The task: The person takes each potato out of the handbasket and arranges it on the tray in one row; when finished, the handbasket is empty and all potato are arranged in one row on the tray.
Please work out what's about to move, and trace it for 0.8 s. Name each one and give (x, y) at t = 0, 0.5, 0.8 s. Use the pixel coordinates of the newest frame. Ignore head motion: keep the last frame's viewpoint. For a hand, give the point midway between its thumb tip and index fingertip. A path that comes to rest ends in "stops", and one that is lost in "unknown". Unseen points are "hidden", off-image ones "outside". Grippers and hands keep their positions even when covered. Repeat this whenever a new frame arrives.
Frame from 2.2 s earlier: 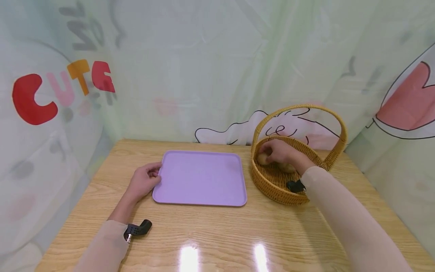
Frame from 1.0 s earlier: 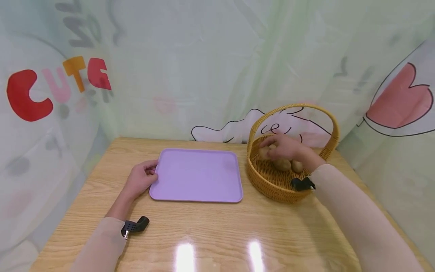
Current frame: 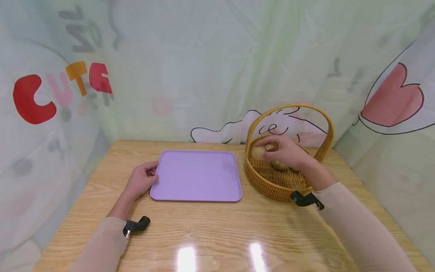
small round brown potato: hidden (246, 152) (231, 151)

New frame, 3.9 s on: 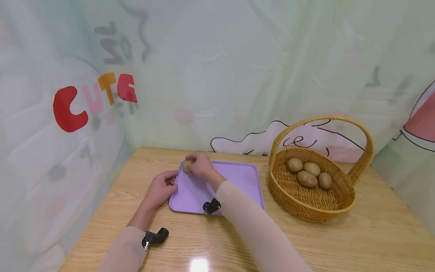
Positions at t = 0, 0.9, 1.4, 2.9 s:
right hand: (197, 163) (212, 158) (220, 159) (264, 162)

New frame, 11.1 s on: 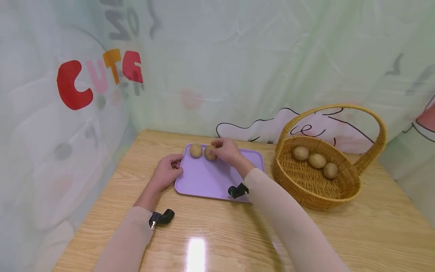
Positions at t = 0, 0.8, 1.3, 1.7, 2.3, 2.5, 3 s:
right hand: (220, 147) (222, 146) (230, 150) (240, 152) (263, 155) (273, 157) (301, 151)

